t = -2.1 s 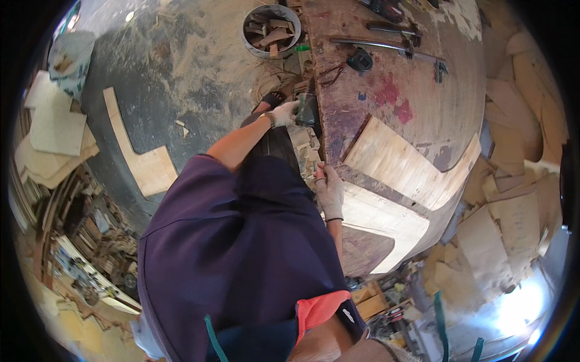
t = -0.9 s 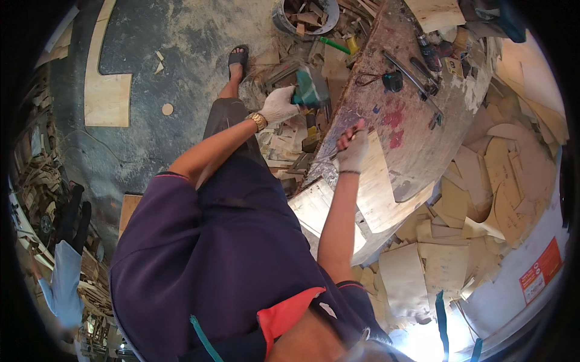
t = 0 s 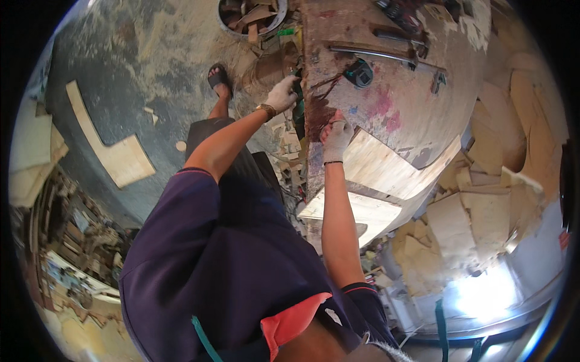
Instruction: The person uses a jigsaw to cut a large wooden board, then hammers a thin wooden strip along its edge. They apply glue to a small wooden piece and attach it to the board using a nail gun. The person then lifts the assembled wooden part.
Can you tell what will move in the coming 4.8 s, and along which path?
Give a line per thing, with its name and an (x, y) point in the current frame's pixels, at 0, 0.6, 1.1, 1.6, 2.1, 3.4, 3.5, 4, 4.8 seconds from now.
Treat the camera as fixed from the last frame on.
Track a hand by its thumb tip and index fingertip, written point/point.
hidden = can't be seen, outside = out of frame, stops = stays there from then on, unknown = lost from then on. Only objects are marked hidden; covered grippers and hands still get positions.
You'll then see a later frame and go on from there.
yellow pneumatic staple gun: hidden hidden (186, 114) (292, 179) (530, 271) (459, 227) (461, 226) (459, 223) (438, 166)
air hose with metal coupler: hidden (266, 132) (274, 130) (365, 178) (452, 271) hidden hidden hidden hidden
left hand: (292, 95)/(295, 81) (274, 45)/(272, 38) (187, 95)/(185, 98) (247, 98)/(238, 115) (531, 302)/(514, 305) (441, 161)/(413, 169) (442, 161)/(415, 171) (421, 195)/(409, 181) (396, 175)/(380, 161)
right hand: (340, 109)/(333, 121) (323, 107)/(319, 118) (318, 106)/(317, 106) (368, 184)/(361, 167) (448, 266)/(477, 262) (408, 184)/(407, 163) (410, 182)/(408, 161) (398, 165)/(385, 175) (379, 129)/(372, 106)

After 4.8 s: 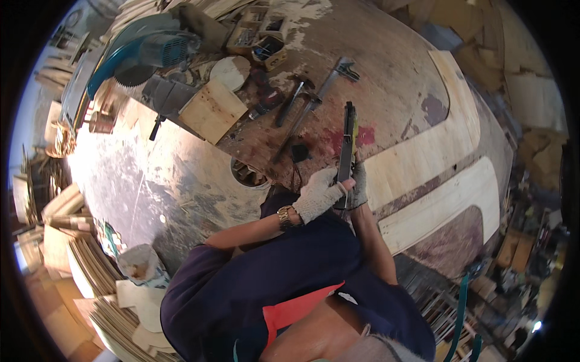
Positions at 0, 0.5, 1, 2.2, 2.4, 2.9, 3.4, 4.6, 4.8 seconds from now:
yellow pneumatic staple gun: (349, 145) (339, 141) (334, 133) (332, 130) (330, 132) (331, 148) (333, 168) (333, 138) (334, 143)
strip of staples: hidden hidden hidden (244, 27) (264, 36) (323, 130) hidden hidden hidden
left hand: (352, 181)/(348, 182) (350, 199)/(342, 188) (290, 67)/(290, 67) (246, 30)/(241, 30) (262, 36)/(263, 32) (323, 132)/(326, 133) (328, 141)/(325, 142) (331, 114)/(328, 117) (332, 116)/(329, 120)
right hand: (357, 153)/(334, 150) (353, 158)/(346, 161) (337, 174)/(341, 180) (334, 170)/(338, 175) (331, 169)/(334, 175) (325, 184)/(329, 187) (328, 195)/(331, 193) (363, 145)/(357, 155) (345, 142)/(338, 147)

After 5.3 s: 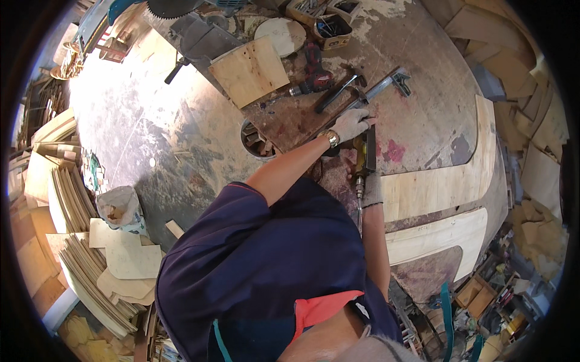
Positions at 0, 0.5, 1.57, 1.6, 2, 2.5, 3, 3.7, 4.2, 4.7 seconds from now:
yellow pneumatic staple gun: (365, 149) (374, 136) stops
air hose with metal coupler: (360, 201) (353, 189) (350, 182) stops
pale square plywood piece: (249, 72) (250, 70) (386, 218) (386, 219) (383, 219) (409, 197) (383, 206) (357, 169) (301, 118) (291, 121)
orange-tan square plywood piece: hidden hidden (377, 216) (376, 217) (370, 217) (396, 195) (389, 215) (380, 226) (382, 202) (395, 176)
left hand: (375, 121)/(367, 120) (224, 70)/(213, 72) (383, 201)/(395, 184) (389, 199)/(401, 187) (400, 182)/(406, 180) (404, 181)/(404, 170) (387, 175)/(392, 173) (345, 126)/(348, 127) (276, 113)/(285, 115) (253, 110)/(260, 110)
right hand: (369, 157)/(354, 155) (368, 145)/(367, 147) (399, 196)/(403, 192) (401, 197)/(404, 193) (394, 191)/(401, 187) (393, 198)/(403, 194) (398, 216)/(405, 210) (399, 242)/(395, 238) (404, 219)/(398, 210) (418, 197)/(415, 190)

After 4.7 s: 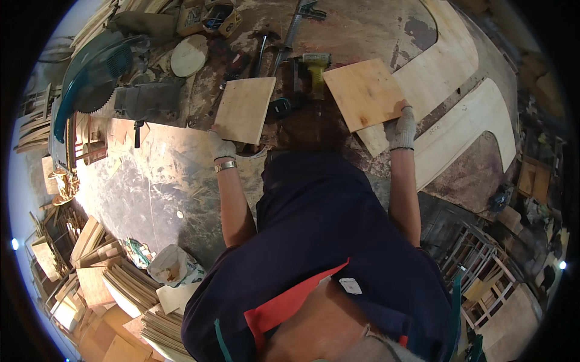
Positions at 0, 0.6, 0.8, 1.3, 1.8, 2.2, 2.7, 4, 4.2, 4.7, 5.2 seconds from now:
pale square plywood piece: (244, 110) (241, 114) (237, 114) (257, 92) (336, 124) (342, 136) (355, 143) (358, 147) (359, 146) (361, 146) (350, 140)
orange-tan square plywood piece: (365, 94) (364, 31) stops
tan L-shaped plywood board: (435, 77) (435, 77) (427, 90) (428, 73) (405, 71) stops
whitish L-shaped plywood board: (458, 127) (458, 127) (458, 127) (458, 127) (450, 144) (449, 138) (447, 118) (443, 130) stops
left hand: (210, 122)/(218, 118) (204, 127)/(216, 117) (201, 130)/(213, 120) (214, 101)/(228, 95) (299, 109)/(310, 108) (307, 119)/(317, 121) (323, 125)/(329, 127) (365, 116)/(360, 103) (366, 116)/(362, 101) (365, 113)/(356, 103) (326, 126)/(316, 123)
right hand: (405, 100)/(398, 96) (390, 112)/(381, 111) (370, 148)/(363, 159) (383, 105)/(375, 102) (415, 192)/(419, 198) (408, 170)/(403, 173) (410, 155)/(408, 160) (387, 160)/(383, 152) (387, 160)/(383, 152) (389, 160)/(385, 149) (389, 160)/(383, 163)

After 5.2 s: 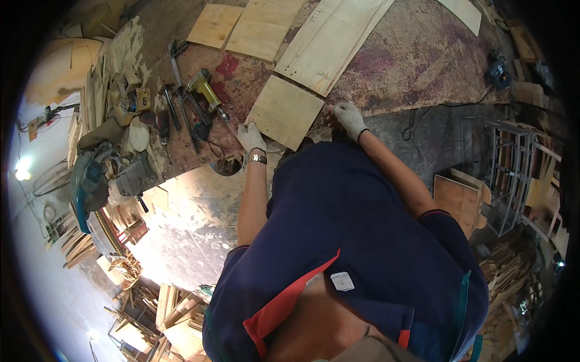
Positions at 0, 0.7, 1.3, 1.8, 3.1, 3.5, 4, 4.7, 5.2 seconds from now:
yellow pneumatic staple gun: (202, 92) (202, 92) (202, 92) (202, 92) (202, 92) (202, 92) (201, 92) (241, 98) (381, 68)
air hose with metal coupler: (230, 127) (230, 127) (230, 127) (230, 127) (230, 127) (230, 127) (230, 127) (285, 160) (325, 127)
left hand: (252, 117)/(248, 119) (278, 88)/(263, 80) (280, 81)/(268, 69) (281, 81)/(270, 70) (282, 82)/(269, 73) (287, 82)/(272, 73) (232, 95)/(211, 89) (272, 110)/(255, 96) (317, 106)/(306, 83)
right hand: (329, 106)/(327, 113) (320, 103)/(320, 110) (323, 108)/(323, 99) (325, 109)/(322, 98) (329, 112)/(324, 99) (330, 109)/(324, 95) (362, 116)/(358, 109) (308, 116)/(308, 101) (384, 79)/(390, 73)

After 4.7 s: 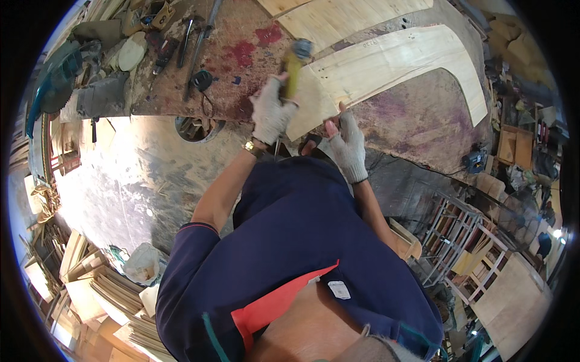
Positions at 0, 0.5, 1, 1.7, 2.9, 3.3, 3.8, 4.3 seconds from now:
yellow pneumatic staple gun: (290, 71) (404, 116) (346, 79) (328, 69) (342, 95) (347, 104) (354, 114) (349, 104)
air hose with metal coupler: (277, 149) (328, 138) (371, 129) (364, 111) (376, 138) (379, 150) (381, 159) (380, 150)
pale square plywood piece: (306, 105) (292, 98) stops
left hand: (294, 98)/(286, 76) (324, 115)/(327, 91) (326, 122)/(333, 94) (329, 123)/(333, 94) (319, 113)/(322, 94) (323, 123)/(322, 98) (315, 107)/(321, 96) (318, 115)/(320, 98)
right hand: (331, 121)/(333, 108) (395, 124)/(401, 121) (342, 82)/(349, 74) (328, 72)/(332, 60) (347, 98)/(345, 84) (353, 113)/(355, 102) (356, 121)/(359, 108) (351, 112)/(356, 100)

